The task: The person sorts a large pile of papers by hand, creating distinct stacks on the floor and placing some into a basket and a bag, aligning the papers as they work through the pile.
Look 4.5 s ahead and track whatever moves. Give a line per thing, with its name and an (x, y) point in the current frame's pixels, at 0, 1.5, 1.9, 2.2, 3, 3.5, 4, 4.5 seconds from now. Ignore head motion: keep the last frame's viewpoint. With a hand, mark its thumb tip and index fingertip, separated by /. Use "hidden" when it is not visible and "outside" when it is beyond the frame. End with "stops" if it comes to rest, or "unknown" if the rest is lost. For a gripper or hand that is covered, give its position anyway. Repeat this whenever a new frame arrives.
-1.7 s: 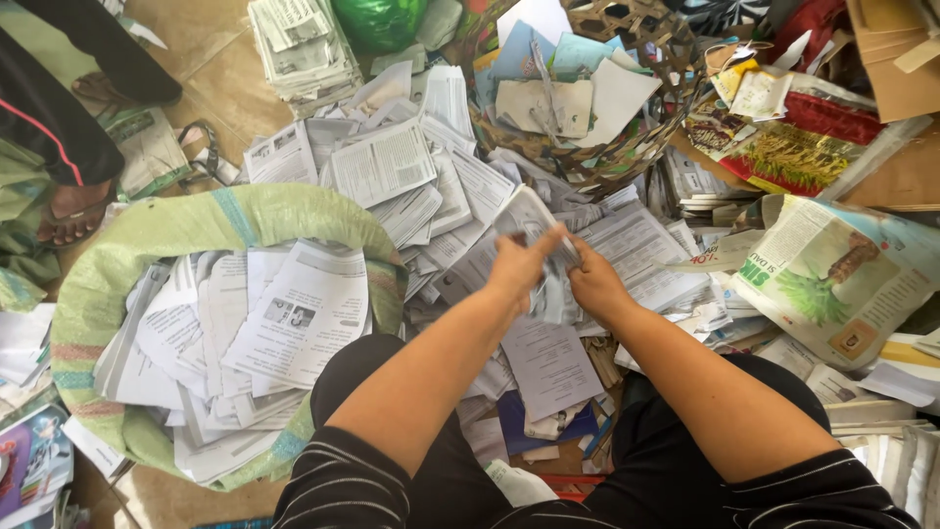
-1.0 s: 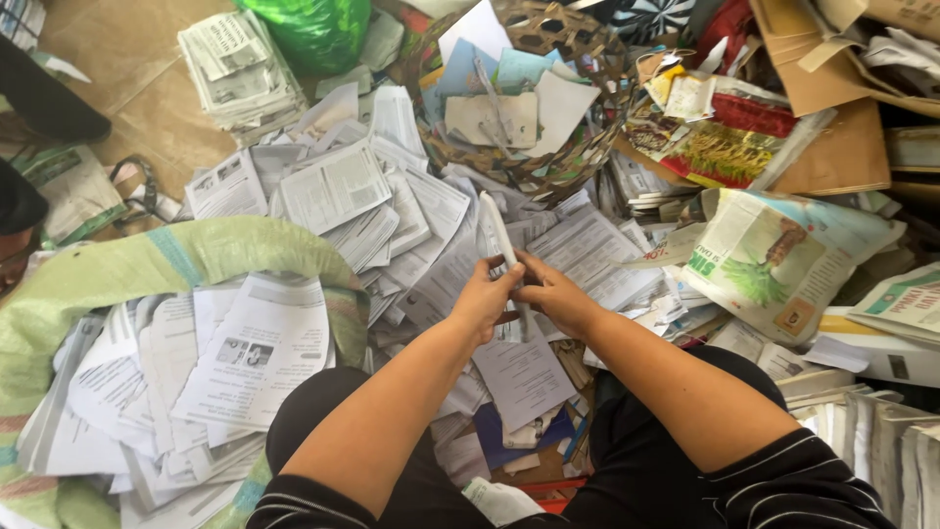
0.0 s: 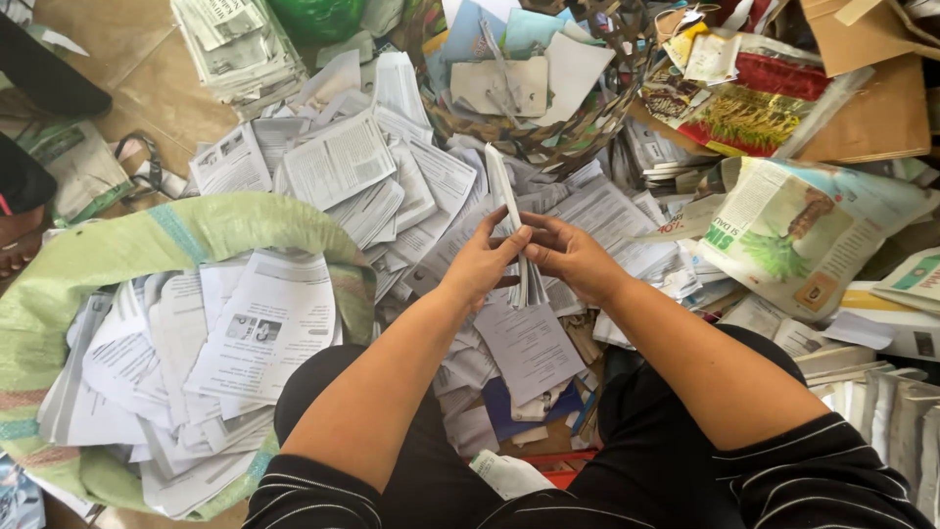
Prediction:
printed paper booklet: (513, 223) (508, 224) (510, 222) (510, 227) (527, 256) (575, 277) (542, 298) (529, 306)
left hand: (524, 229)/(507, 209) (525, 230)/(508, 211) (526, 229)/(509, 210) (525, 232)/(507, 214) (531, 246)/(507, 228) (521, 265)/(514, 261) (522, 247)/(509, 249) (540, 270)/(525, 263)
right hand: (531, 248)/(519, 217) (538, 242)/(526, 215) (539, 241)/(528, 213) (529, 246)/(518, 221) (541, 240)/(541, 242) (572, 251)/(579, 252) (618, 227)/(618, 229) (542, 258)/(545, 268)

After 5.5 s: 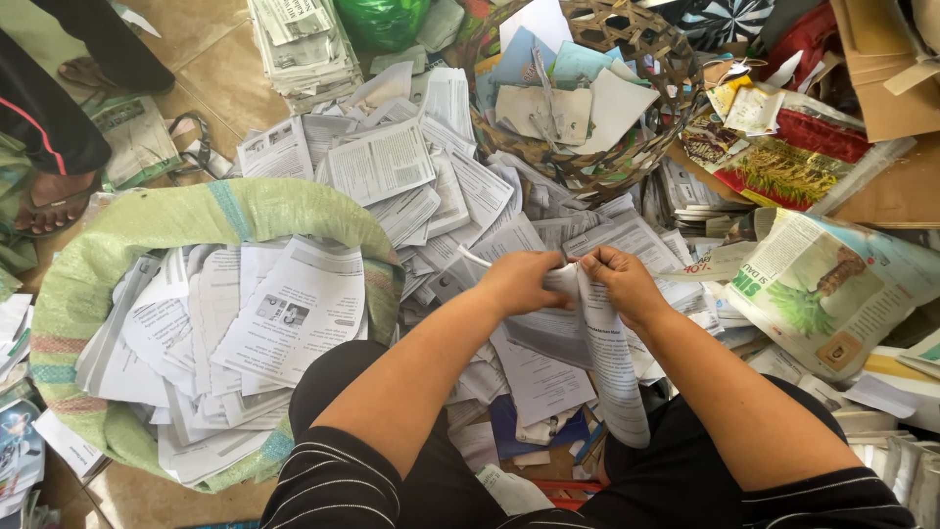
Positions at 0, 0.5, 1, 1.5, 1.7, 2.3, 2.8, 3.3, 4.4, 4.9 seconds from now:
printed paper booklet: (573, 323) (553, 312) (478, 295) (473, 286) (473, 286) (476, 285) (481, 293) (512, 314) (528, 345) (527, 327)
sheaf of printed pages: hidden hidden (592, 297) (584, 260) (586, 262) (583, 262) (593, 267) (630, 277) (652, 298) (649, 293)
left hand: (573, 295)/(566, 259) (561, 285)/(547, 263) (537, 242)/(505, 239) (509, 209)/(480, 222) (509, 211)/(481, 225) (506, 206)/(483, 222) (516, 218)/(489, 231) (564, 259)/(528, 271) (612, 321)/(577, 326) (616, 322)/(579, 329)
right hand: (585, 257)/(581, 268) (594, 243)/(589, 253) (626, 250)/(631, 244) (641, 231)/(631, 217) (643, 228)/(636, 218) (634, 230)/(624, 226) (643, 222)/(631, 219) (690, 203)/(674, 209) (671, 206)/(664, 215) (672, 206)/(662, 217)

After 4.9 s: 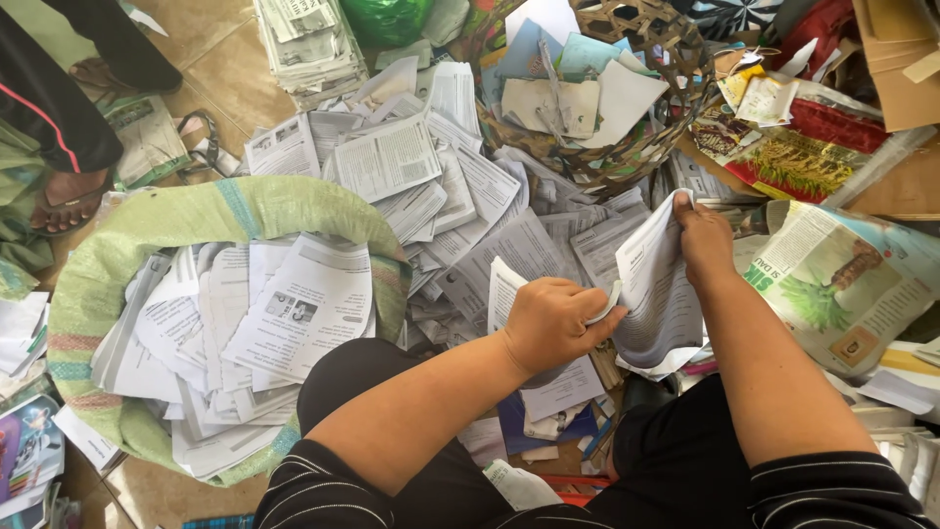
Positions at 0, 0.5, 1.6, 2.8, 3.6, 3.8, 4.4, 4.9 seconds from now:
printed paper booklet: (532, 316) (533, 310) (529, 309) (557, 307) (522, 328) (485, 310) (499, 339) (511, 320)
sheaf of printed pages: (655, 282) (656, 279) (655, 277) (705, 248) (805, 240) (733, 229) (565, 228) (476, 152)
left hand: (622, 310)/(584, 318) (625, 313)/(586, 321) (626, 318)/(587, 328) (640, 353)/(602, 353) (592, 351)/(535, 364) (582, 324)/(532, 330) (579, 342)/(563, 317) (545, 315)/(554, 300)
right hand: (679, 193)/(669, 204) (678, 194)/(668, 200) (683, 194)/(675, 204) (757, 185)/(747, 207) (842, 191)/(856, 206) (826, 197)/(853, 205) (601, 201)/(597, 200) (521, 124)/(542, 112)

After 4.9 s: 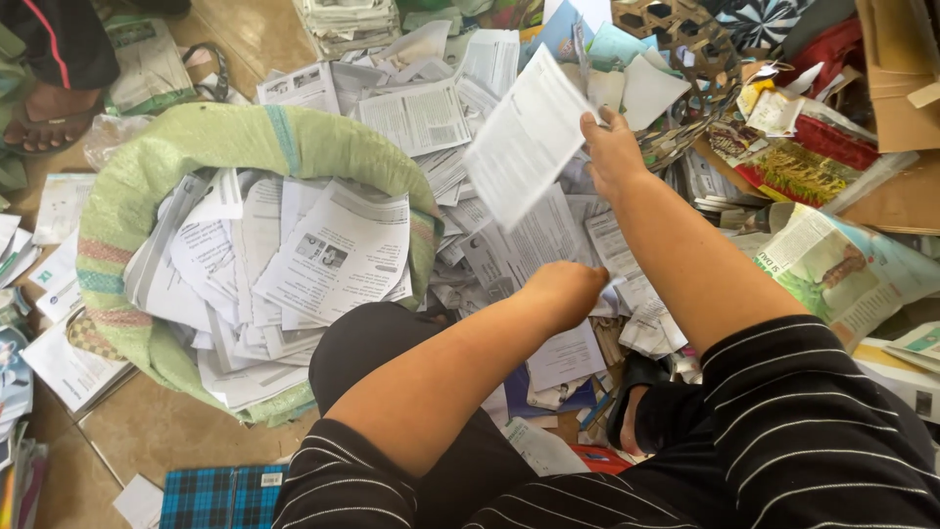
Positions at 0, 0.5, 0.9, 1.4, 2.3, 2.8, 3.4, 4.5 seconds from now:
printed paper booklet: (551, 301) (571, 287) (639, 242) (634, 266) (624, 231) (627, 230) (630, 241) (607, 265)
sheaf of printed pages: (526, 138) (467, 181) stops
left hand: (587, 299)/(596, 287) (593, 247)/(575, 242) (650, 235)/(631, 233) (654, 282)/(634, 260) (618, 234)/(614, 216) (623, 235)/(636, 212) (632, 244)/(623, 223) (614, 267)/(589, 230)
right hand: (584, 116)/(600, 109) (586, 324)/(617, 266) (660, 293)/(673, 239) (639, 297)/(638, 258) (644, 259)/(629, 230) (639, 269)/(627, 230) (646, 263)/(632, 234) (621, 256)/(613, 253)

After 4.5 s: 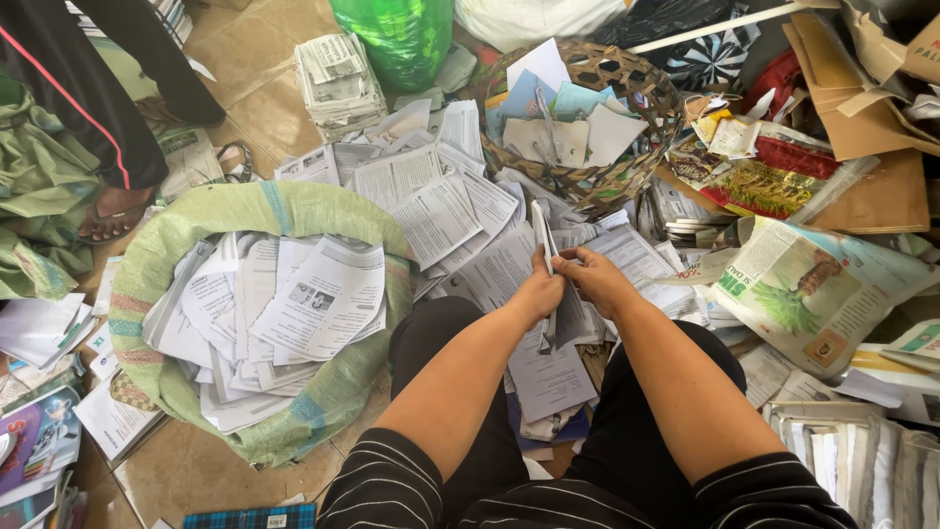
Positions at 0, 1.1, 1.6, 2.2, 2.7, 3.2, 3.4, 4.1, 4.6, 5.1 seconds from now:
printed paper booklet: (552, 272) (554, 262) (552, 257) (547, 266) (558, 282) (565, 299) (567, 304) (575, 305) (551, 313) (560, 315)
left hand: (559, 273)/(537, 246) (564, 276)/(543, 232) (563, 273)/(546, 231) (565, 273)/(535, 242) (554, 259)/(552, 243) (557, 284)/(559, 262) (561, 289)/(563, 269) (549, 293)/(554, 275) (548, 306)/(547, 300) (561, 304)/(560, 294)
right hand: (556, 258)/(554, 260) (558, 261)/(556, 254) (563, 260)/(555, 252) (564, 266)/(556, 263) (579, 271)/(572, 268) (562, 281)/(578, 257) (570, 275)/(582, 255) (581, 259)/(583, 257) (579, 265)/(582, 262) (589, 251)/(590, 257)

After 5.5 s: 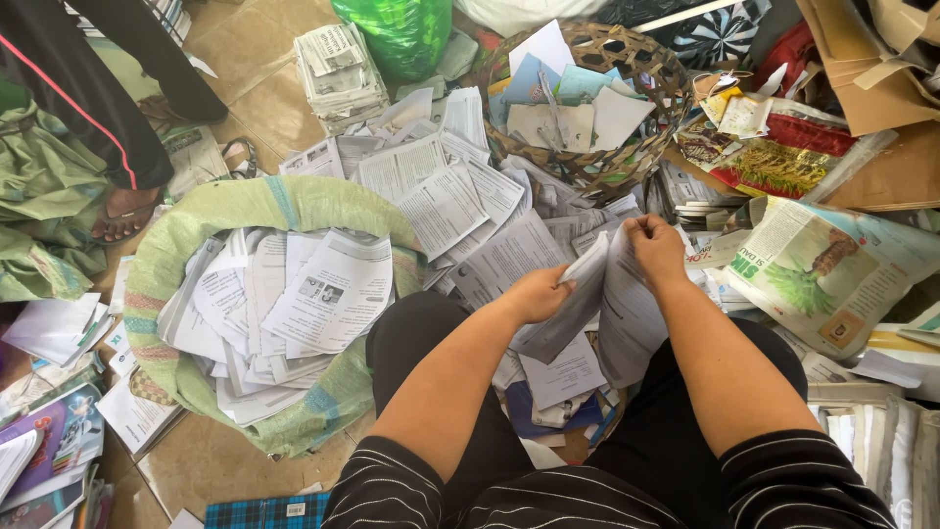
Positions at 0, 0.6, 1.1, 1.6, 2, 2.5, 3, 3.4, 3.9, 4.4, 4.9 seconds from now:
printed paper booklet: (566, 301) (530, 257) (539, 264) (553, 274) (551, 261) (555, 246) (550, 237) (543, 246) (513, 283) (525, 346) (524, 317)
sheaf of printed pages: (629, 306) (599, 231) (622, 228) (669, 247) (666, 250) (675, 242) (698, 233) (750, 241) (735, 242) (526, 256) (442, 213)
left hand: (573, 285)/(571, 272) (524, 234)/(514, 220) (529, 239)/(516, 225) (535, 247)/(524, 251) (533, 233)/(526, 234) (517, 223)/(512, 224) (502, 217)/(498, 216) (474, 222)/(469, 224) (497, 273)/(489, 272) (530, 326)/(528, 321) (529, 305)/(527, 299)
right hand: (625, 221)/(627, 226) (638, 232)/(653, 215) (679, 204)/(677, 204) (742, 192)/(737, 191) (736, 202)/(736, 197) (757, 208)/(754, 204) (782, 213)/(782, 214) (896, 252)/(882, 257) (728, 234)/(729, 242) (565, 227)/(569, 238) (538, 243)/(547, 220)

